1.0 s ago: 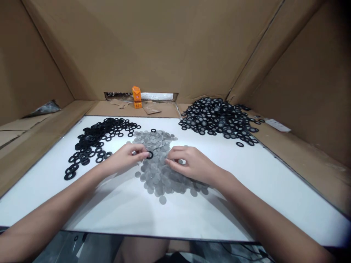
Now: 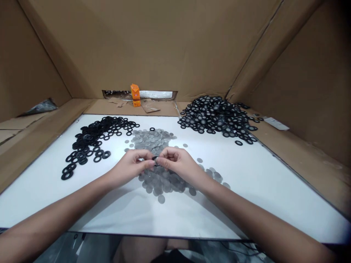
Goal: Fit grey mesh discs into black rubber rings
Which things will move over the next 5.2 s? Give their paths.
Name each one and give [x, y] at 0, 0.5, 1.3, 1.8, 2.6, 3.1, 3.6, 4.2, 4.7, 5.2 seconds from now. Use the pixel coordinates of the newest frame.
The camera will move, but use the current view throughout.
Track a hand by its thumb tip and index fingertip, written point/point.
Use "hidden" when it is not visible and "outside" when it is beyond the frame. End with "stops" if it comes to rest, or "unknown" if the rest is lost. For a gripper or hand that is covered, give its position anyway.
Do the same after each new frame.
black rubber ring: [155, 161] [156, 161] [157, 160] [158, 161] [159, 163] [159, 165] [159, 167] [156, 157] [155, 157] [154, 159]
left hand: [155, 162]/[151, 167] [156, 160]/[149, 168] [158, 163]/[149, 167] [160, 163]/[150, 168] [159, 161]/[149, 168] [159, 161]/[149, 169] [161, 162]/[151, 171] [151, 156]/[145, 168] [154, 155]/[145, 162] [153, 154]/[144, 164]
right hand: [154, 159]/[159, 163] [154, 157]/[158, 159] [156, 158]/[160, 161] [158, 157]/[166, 161] [157, 159]/[157, 150] [157, 163]/[156, 150] [156, 168]/[152, 155] [154, 156]/[155, 159] [152, 156]/[153, 163] [152, 160]/[156, 166]

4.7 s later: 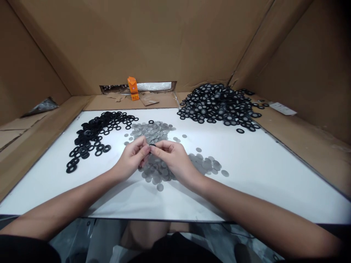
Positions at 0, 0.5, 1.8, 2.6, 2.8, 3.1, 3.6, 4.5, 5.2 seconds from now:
black rubber ring: [152, 148] [152, 150] [152, 151] [147, 153] [147, 153] [151, 151] stops
left hand: [151, 145]/[143, 153] [151, 145]/[142, 155] [149, 151]/[145, 158] [145, 149]/[138, 161] [146, 148]/[137, 162] [149, 149]/[143, 158] [151, 149]/[144, 157] [150, 146]/[146, 155] [152, 152]/[146, 158]
right hand: [149, 146]/[151, 154] [149, 151]/[154, 157] [152, 153]/[152, 156] [144, 154]/[148, 159] [145, 153]/[149, 157] [149, 151]/[153, 155] [151, 150]/[152, 153] [153, 149]/[154, 154] [154, 150]/[158, 153]

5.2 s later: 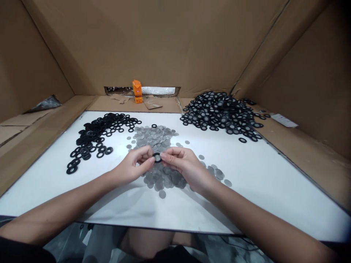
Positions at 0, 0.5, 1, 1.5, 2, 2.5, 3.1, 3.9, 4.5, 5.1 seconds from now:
black rubber ring: [157, 157] [159, 159] [158, 160] [155, 160] [156, 159] [155, 160] [160, 164] hidden hidden hidden
grey mesh disc: [157, 157] [159, 160] [157, 160] [155, 160] [156, 160] [155, 160] [160, 164] hidden hidden hidden
black rubber ring: [109, 150] [109, 150] [109, 150] [109, 150] [109, 150] [109, 150] [109, 150] [109, 150] [109, 150] [148, 152]
left hand: [156, 158]/[149, 164] [157, 156]/[152, 162] [156, 157]/[148, 165] [157, 151]/[147, 163] [155, 154]/[146, 165] [155, 152]/[144, 163] [156, 157]/[146, 166] [152, 152]/[145, 160] [109, 152]/[105, 149] [147, 156]/[136, 158]
right hand: [159, 156]/[162, 159] [158, 159]/[158, 158] [158, 161]/[159, 165] [154, 160]/[154, 163] [155, 160]/[158, 165] [154, 162]/[157, 164] [162, 165]/[167, 169] [181, 138]/[179, 141] [168, 161]/[173, 163] [160, 155]/[161, 158]

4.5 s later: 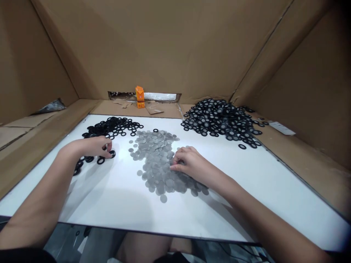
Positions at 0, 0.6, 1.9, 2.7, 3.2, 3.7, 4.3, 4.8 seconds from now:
black rubber ring: [111, 153] [151, 156] [164, 163] [167, 162] [169, 164] [171, 165] stops
left hand: [111, 155]/[108, 152] [149, 160]/[138, 162] [161, 164]/[154, 175] [165, 166]/[153, 172] [167, 163]/[155, 173] [166, 165]/[156, 174] [167, 167]/[156, 176] [164, 164]/[157, 175]
right hand: [169, 166]/[173, 168] [162, 159]/[163, 162] [162, 165]/[162, 157] [164, 158]/[171, 164] [165, 158]/[172, 162] [166, 159]/[170, 151] [163, 168]/[163, 156] [164, 163]/[166, 153]

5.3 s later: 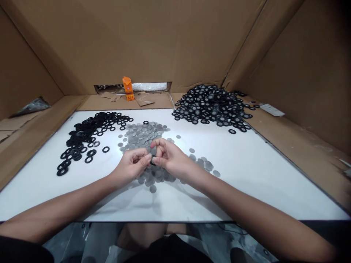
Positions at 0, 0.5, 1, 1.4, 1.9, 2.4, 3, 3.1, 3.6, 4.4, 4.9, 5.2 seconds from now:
black rubber ring: [153, 160] [149, 155] [149, 153] [148, 152] [147, 149] [146, 152] [147, 154] [147, 156] [148, 156] stops
grey mesh disc: [154, 152] [149, 154] [149, 154] [148, 153] [147, 149] [146, 152] [147, 155] [147, 156] [148, 157] stops
left hand: [152, 154]/[145, 166] [147, 150]/[140, 162] [146, 151]/[141, 161] [145, 151]/[139, 160] [145, 152]/[141, 164] [144, 149]/[139, 159] [146, 149]/[141, 159] [146, 151]/[140, 160] [148, 153]/[141, 162] [148, 152]/[140, 167] stops
right hand: [152, 158]/[151, 148] [146, 155]/[149, 153] [146, 155]/[148, 158] [145, 151]/[151, 158] [147, 150]/[148, 153] [144, 150]/[146, 156] [144, 152]/[145, 163] [143, 154]/[145, 164] [145, 157]/[151, 163] stops

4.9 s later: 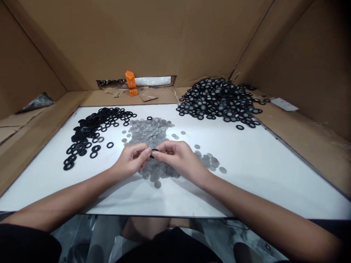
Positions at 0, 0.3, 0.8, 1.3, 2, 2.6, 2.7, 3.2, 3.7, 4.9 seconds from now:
left hand: [153, 148]/[145, 162] [154, 148]/[144, 162] [150, 147]/[144, 161] [154, 151]/[147, 159] [150, 147]/[143, 158] [151, 145]/[144, 156] [150, 145]/[144, 156] [153, 148]/[145, 160] [151, 150]/[145, 159] [148, 143]/[145, 154]
right hand: [152, 153]/[156, 157] [151, 154]/[156, 159] [151, 152]/[153, 156] [150, 154]/[152, 159] [152, 151]/[153, 155] [150, 151]/[153, 156] [151, 150]/[153, 154] [149, 159]/[155, 162] [150, 152]/[154, 156] [151, 148]/[155, 153]

